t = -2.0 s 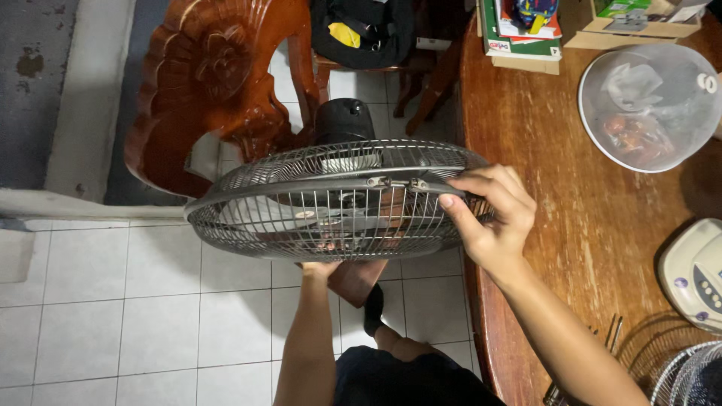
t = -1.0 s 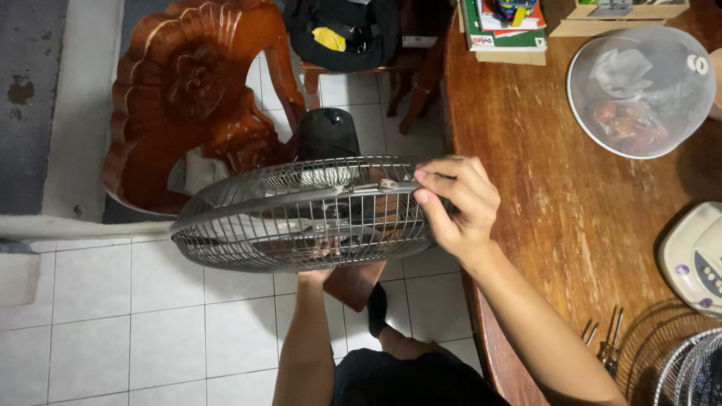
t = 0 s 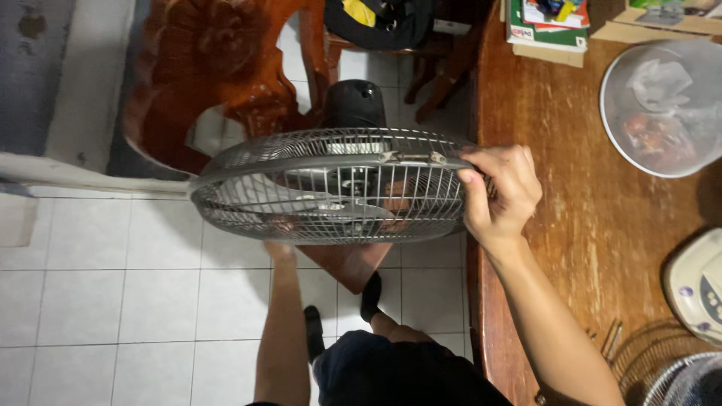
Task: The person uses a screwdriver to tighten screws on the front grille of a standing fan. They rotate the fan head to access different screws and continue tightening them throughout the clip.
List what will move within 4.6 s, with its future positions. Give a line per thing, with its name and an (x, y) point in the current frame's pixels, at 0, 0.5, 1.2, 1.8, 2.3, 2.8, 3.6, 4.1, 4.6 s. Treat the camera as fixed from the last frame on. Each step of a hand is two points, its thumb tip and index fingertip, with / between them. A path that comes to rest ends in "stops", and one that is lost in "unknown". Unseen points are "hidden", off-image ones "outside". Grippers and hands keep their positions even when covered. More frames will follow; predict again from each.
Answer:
black fan with gray wire grille: (338, 187) (349, 193) (374, 208) (373, 202) (367, 205) (361, 204) (349, 201) (362, 207) (359, 215)
left hand: (266, 216)/(271, 207) (217, 177)/(215, 161) (381, 181)/(378, 150) (357, 177)/(349, 160) (354, 181)/(342, 164) (352, 179)/(339, 161) (363, 192)/(354, 175) (382, 199)/(376, 168) (268, 198)/(269, 167)
right hand: (456, 163)/(467, 157) (471, 155)/(476, 151) (448, 167)/(459, 162) (491, 212)/(503, 200) (478, 207)/(480, 198) (470, 207)/(473, 197) (395, 225)/(374, 218) (378, 216)/(369, 212) (369, 218)/(364, 217)

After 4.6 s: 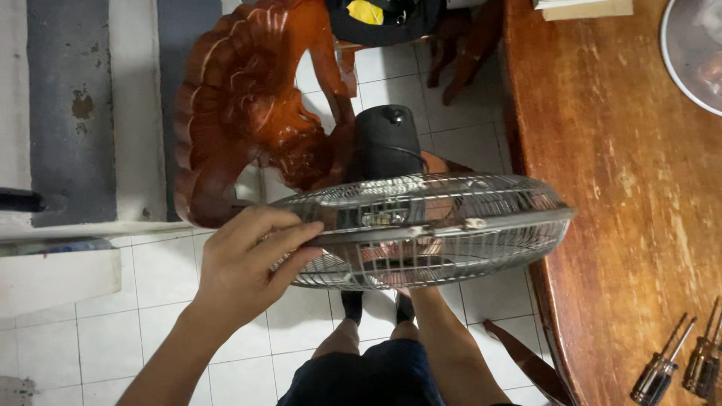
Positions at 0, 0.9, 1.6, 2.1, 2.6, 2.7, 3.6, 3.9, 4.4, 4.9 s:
black fan with gray wire grille: (406, 228) (414, 247) (394, 218) (413, 222) (402, 224) (404, 232) (403, 246) (407, 252) (417, 257) (411, 262)
left hand: (321, 252)/(317, 224) (306, 245)/(307, 238) (241, 269)/(210, 239) (304, 238)/(295, 213) (297, 232)/(288, 210) (300, 233)/(292, 211) (311, 234)/(305, 214) (314, 239)/(306, 220) (350, 241)/(360, 218) (384, 242)/(395, 219)
right hand: (413, 219)/(407, 218) (405, 222)/(403, 223) (401, 217)/(401, 216) (483, 210)/(485, 198) (560, 204)/(560, 191) (561, 210)/(564, 197) (450, 255)/(457, 260) (450, 248)/(456, 254) (449, 238)/(453, 242) (445, 238)/(450, 243)

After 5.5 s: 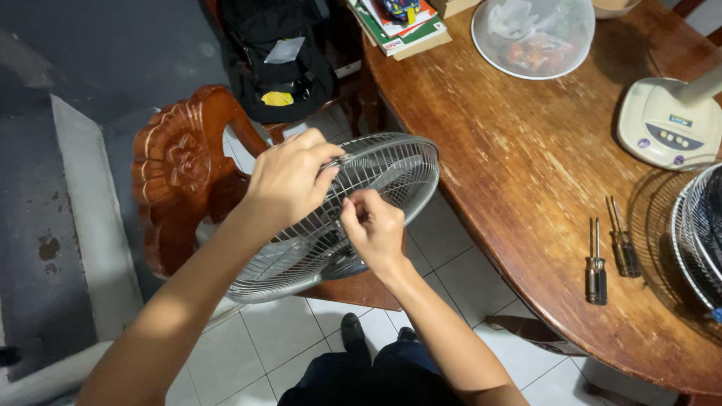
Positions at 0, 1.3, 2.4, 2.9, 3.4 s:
black fan with gray wire grille: (327, 217) (325, 205) (381, 198) (377, 198) (374, 198)
dark-handled screwdriver: (596, 264) (596, 264) (596, 264) (596, 264) (543, 208)
left hand: (336, 171)/(339, 157) (328, 202)/(311, 198) (314, 196)/(309, 189) unknown
right hand: (346, 200)/(352, 202) (346, 201)/(351, 202) (468, 219)/(465, 212) (618, 276)/(620, 276) (543, 222)/(541, 214)

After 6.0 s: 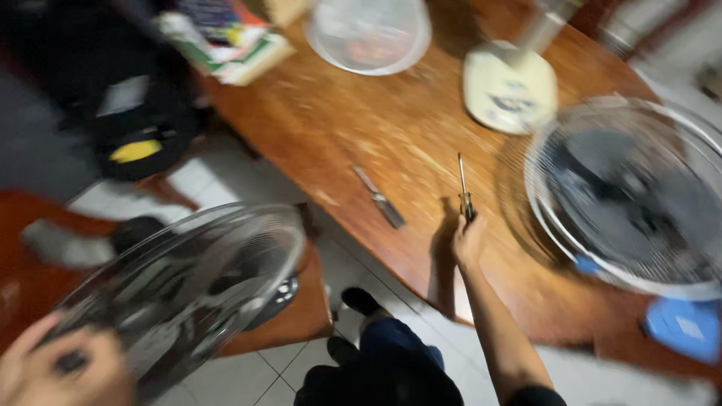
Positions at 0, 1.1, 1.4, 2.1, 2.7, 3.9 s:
black fan with gray wire grille: (180, 295) (105, 341) (101, 342) (102, 344) (102, 344) (99, 351)
dark-handled screwdriver: (466, 201) (106, 262) (111, 256) (111, 258) (117, 258) (119, 263)
left hand: (90, 347)/(83, 357) (73, 341)/(71, 352) (73, 340)/(72, 351) (73, 340)/(71, 350) (73, 342)/(66, 351) (71, 345)/(64, 358)
right hand: (458, 212)/(467, 206) (204, 220)/(192, 198) (206, 215)/(195, 195) (205, 213)/(195, 201) (209, 223)/(196, 195) (198, 215)/(202, 199)

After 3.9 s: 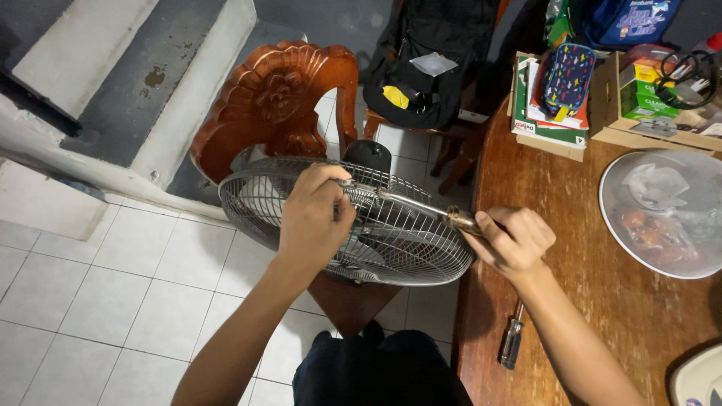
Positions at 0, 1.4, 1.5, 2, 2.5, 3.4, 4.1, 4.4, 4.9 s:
right hand: (463, 220)/(483, 218) (467, 233)/(476, 213) (469, 228)/(472, 214) (465, 227)/(471, 205) (453, 226)/(470, 208) (454, 234)/(459, 214) (456, 233)/(464, 213) stops

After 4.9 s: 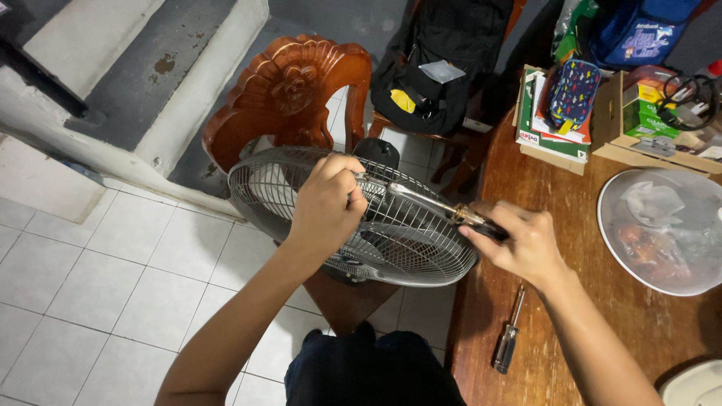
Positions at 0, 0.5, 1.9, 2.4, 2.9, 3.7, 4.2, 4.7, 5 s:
right hand: (466, 230)/(475, 213) (460, 230)/(468, 209) (471, 229)/(477, 218) (467, 232)/(471, 221) (471, 223)/(465, 232) (467, 226)/(475, 207) (460, 228)/(468, 215) (465, 222)/(479, 205) (469, 224)/(466, 224)

